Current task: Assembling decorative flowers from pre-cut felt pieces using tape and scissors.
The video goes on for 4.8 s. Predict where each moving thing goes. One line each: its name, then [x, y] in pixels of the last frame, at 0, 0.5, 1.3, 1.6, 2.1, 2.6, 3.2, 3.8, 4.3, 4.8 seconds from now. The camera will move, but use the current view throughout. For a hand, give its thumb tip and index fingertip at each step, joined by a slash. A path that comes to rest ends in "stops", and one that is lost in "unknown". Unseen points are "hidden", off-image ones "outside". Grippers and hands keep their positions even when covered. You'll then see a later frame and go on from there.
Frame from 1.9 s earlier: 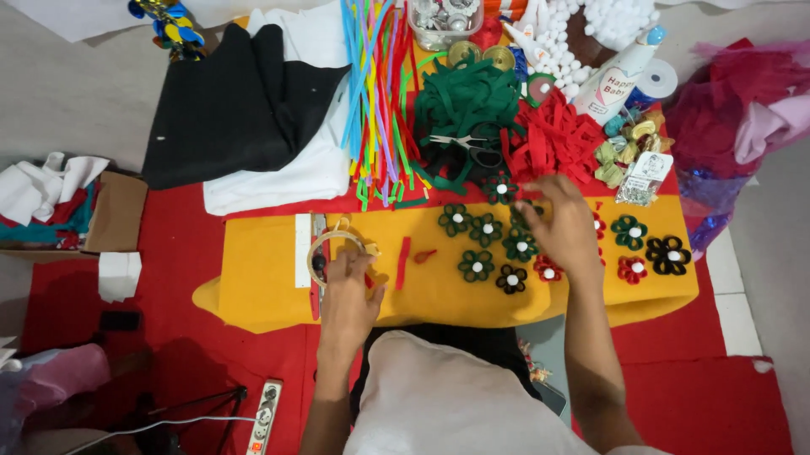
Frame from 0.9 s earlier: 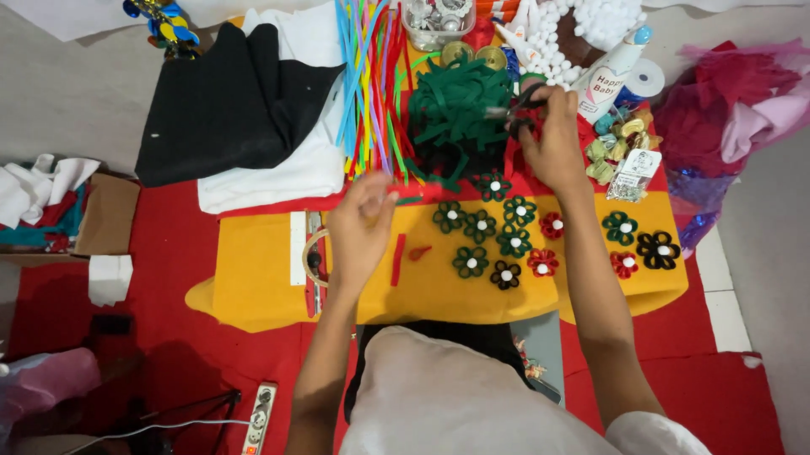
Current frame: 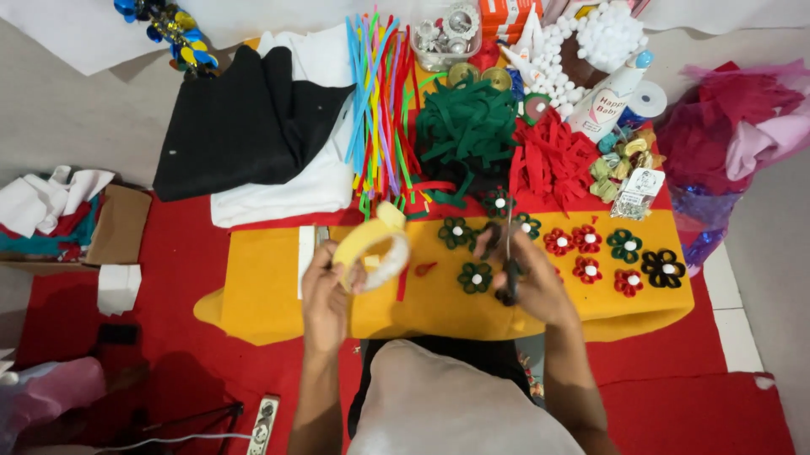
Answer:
roll of yellowish tape: [372, 253] [437, 274] [455, 278] [451, 289] [444, 289] [450, 295] [446, 297] [355, 278] [338, 267] [338, 267]
black-handled scissors: [509, 257] [521, 254] [515, 276] [496, 291] [533, 272] [516, 291] [512, 287] [524, 256] [501, 284] [500, 295]
small piece of tape: hidden hidden hidden hidden hidden hidden hidden [498, 229] [464, 277] [441, 281]
left hand: [342, 270]/[350, 256] [424, 294]/[421, 296] [472, 283]/[465, 261] [462, 288]/[463, 261] [451, 275]/[458, 247] [459, 284]/[463, 250] [454, 288]/[462, 251] [343, 253]/[332, 217] [415, 280]/[415, 265] [440, 283]/[440, 281]
right hand: [486, 285]/[481, 237] [466, 252]/[490, 234] [474, 264]/[492, 262] [478, 261]/[486, 272] [516, 316]/[526, 258] [505, 340]/[512, 295] [506, 318]/[527, 293] [514, 282]/[538, 277] [523, 305]/[523, 288] [523, 313]/[524, 297]

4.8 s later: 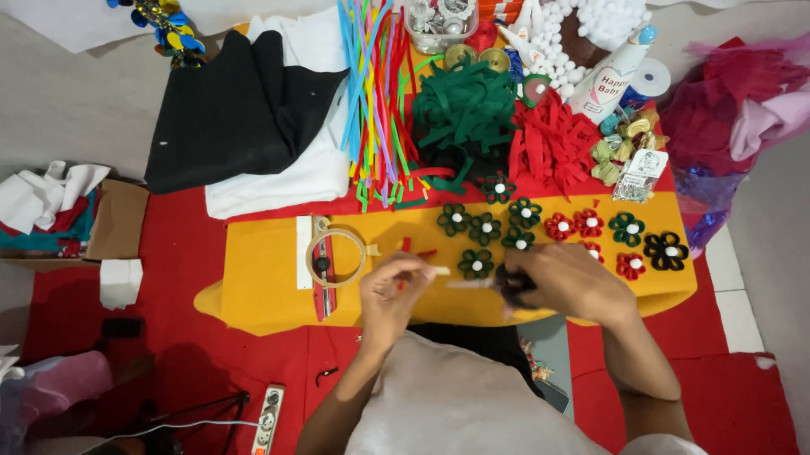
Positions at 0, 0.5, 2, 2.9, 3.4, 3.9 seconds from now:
black-handled scissors: [499, 283] [487, 127] [491, 138] stops
red felt petal loop: [427, 254] [427, 254] [438, 258] [432, 284] stops
small piece of tape: [439, 270] [426, 261] [463, 259] [447, 280] stops
left hand: [438, 272]/[438, 270] [419, 265]/[418, 260] [441, 264]/[437, 256] [443, 284]/[443, 276] stops
right hand: [523, 301]/[524, 284] [503, 154]/[511, 126] [466, 259]/[471, 252] [447, 271]/[452, 268] [449, 277]/[456, 269] [452, 278]/[453, 271]

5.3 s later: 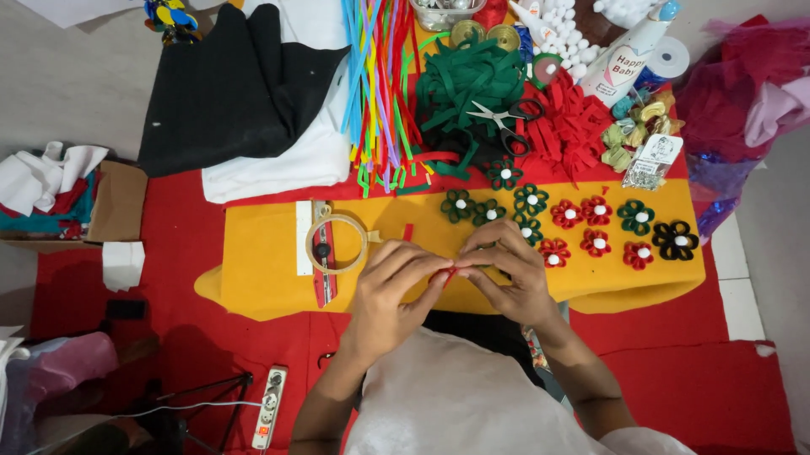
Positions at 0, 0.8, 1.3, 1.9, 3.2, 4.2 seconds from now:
red felt petal loop: hidden [444, 248] [426, 235] stops
red felt strip: [408, 233] [405, 237] [405, 238] [445, 254] [467, 290] [460, 263]
left hand: [449, 267]/[457, 264] [424, 248]/[429, 244] [401, 259]/[401, 250] [429, 273]/[428, 252] [458, 279]/[458, 259] [444, 262]/[445, 264]
right hand: [457, 265]/[454, 263] [508, 218]/[506, 216] [492, 226]/[490, 218] [460, 239]/[458, 232] [460, 271]/[464, 270] [466, 267]/[465, 246]

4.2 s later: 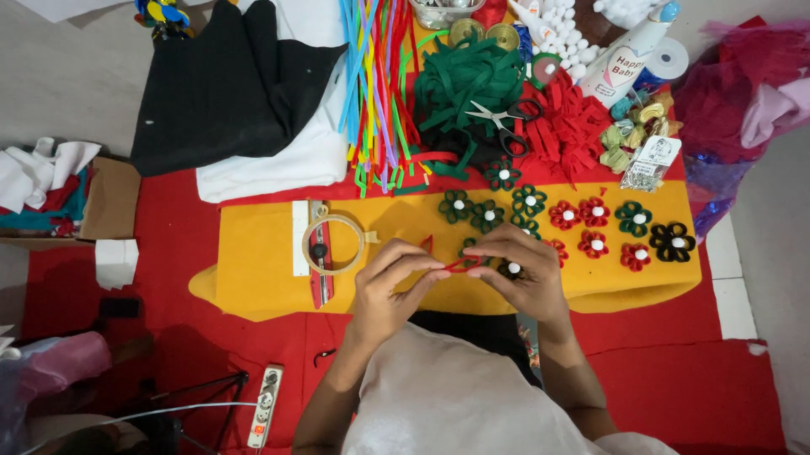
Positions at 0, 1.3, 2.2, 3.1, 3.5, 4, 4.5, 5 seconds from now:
roll of yellowish tape: [333, 244] [330, 242] [352, 231] [421, 239] [428, 245] [436, 255] [454, 245] [432, 288]
black-handled scissors: [499, 119] [499, 119] [516, 103] [495, 209] [505, 212] [514, 214] [538, 243] [501, 238]
red felt strip: [461, 265] [425, 244] stops
left hand: [444, 264]/[445, 266] [382, 243]/[359, 226] [335, 253]/[345, 253] [411, 255]/[402, 265] [423, 262]/[412, 273] [434, 277]/[423, 288] [458, 270]/[434, 218] [454, 255]/[452, 255]
right hand: [466, 269]/[465, 248] [527, 188]/[529, 175] [532, 124]/[543, 91] [452, 209]/[454, 189] [458, 219]/[462, 193] [464, 209]/[475, 200] [464, 230]/[485, 225] [453, 261]/[467, 224]

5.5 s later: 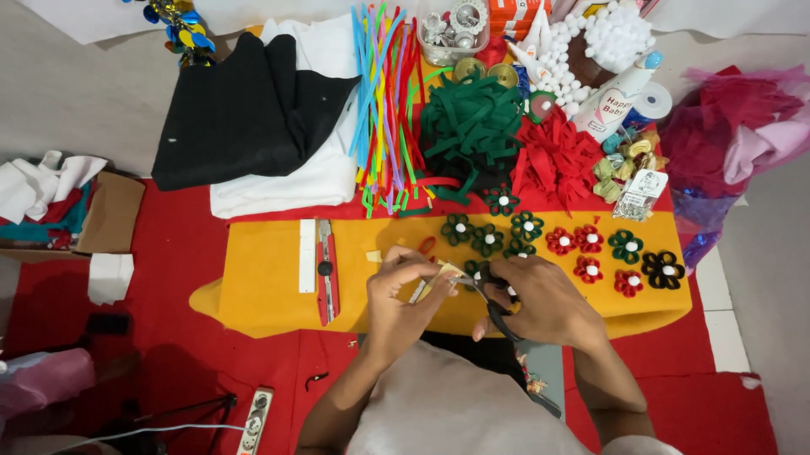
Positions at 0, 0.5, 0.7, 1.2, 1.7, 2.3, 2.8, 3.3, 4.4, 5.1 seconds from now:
roll of yellowish tape: [428, 287] [426, 289] [426, 289] [376, 266] [353, 254] [338, 244] stops
black-handled scissors: [485, 289] [483, 289] [483, 289] [507, 255] [493, 254] [486, 261] [479, 282] [495, 168] [491, 136] [491, 136]
red felt petal loop: [427, 245] [427, 245] [427, 245] [427, 245] [427, 245] [427, 245] [427, 245] [427, 245] hidden [429, 228]
small piece of tape: hidden hidden hidden [480, 231] [464, 233] [457, 244] [443, 276] [423, 243] [443, 234] [489, 234]
left hand: [454, 274]/[450, 281] [455, 281]/[452, 288] [456, 281]/[451, 288] [376, 268]/[361, 241] [332, 264]/[308, 204] [336, 240]/[307, 201] [440, 271]/[442, 275] [406, 253]/[420, 245] [431, 250]/[439, 235] [430, 239]/[424, 232]
right hand: [468, 332]/[501, 301] [471, 334]/[512, 309] [479, 318]/[514, 305] [501, 281]/[524, 278] [503, 279]/[509, 271] [495, 286]/[503, 274] [485, 300]/[500, 288] [504, 203]/[523, 163] [451, 233]/[452, 230] [488, 238]/[495, 238]

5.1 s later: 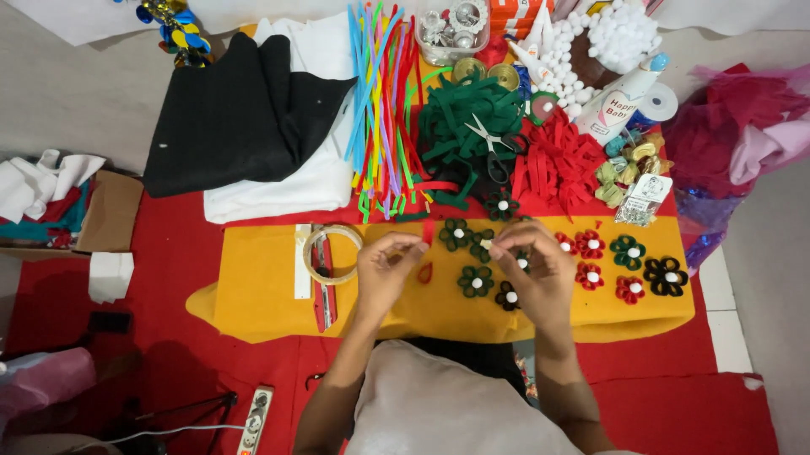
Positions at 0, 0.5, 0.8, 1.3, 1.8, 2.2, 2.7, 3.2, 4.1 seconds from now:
red felt petal loop: [427, 235] [437, 245] [437, 242] [441, 250] [439, 247] [446, 262] [456, 287] [455, 293] [447, 272]
small piece of tape: [487, 244] [451, 266] hidden hidden hidden hidden hidden hidden hidden
left hand: [428, 247]/[422, 239] [447, 260]/[445, 257] [446, 259]/[444, 262] [455, 262]/[457, 265] [450, 261]/[455, 263] [452, 279]/[451, 280] [458, 300]/[449, 298] [454, 306]/[447, 284] [426, 270]/[429, 272]
right hand: [486, 247]/[494, 248] [449, 268]/[461, 270] [448, 265]/[458, 270] [452, 260]/[460, 269] [454, 263]/[460, 269] [458, 275]/[462, 275] [463, 290]/[463, 294] [457, 298]/[464, 294] [464, 274]/[463, 258]

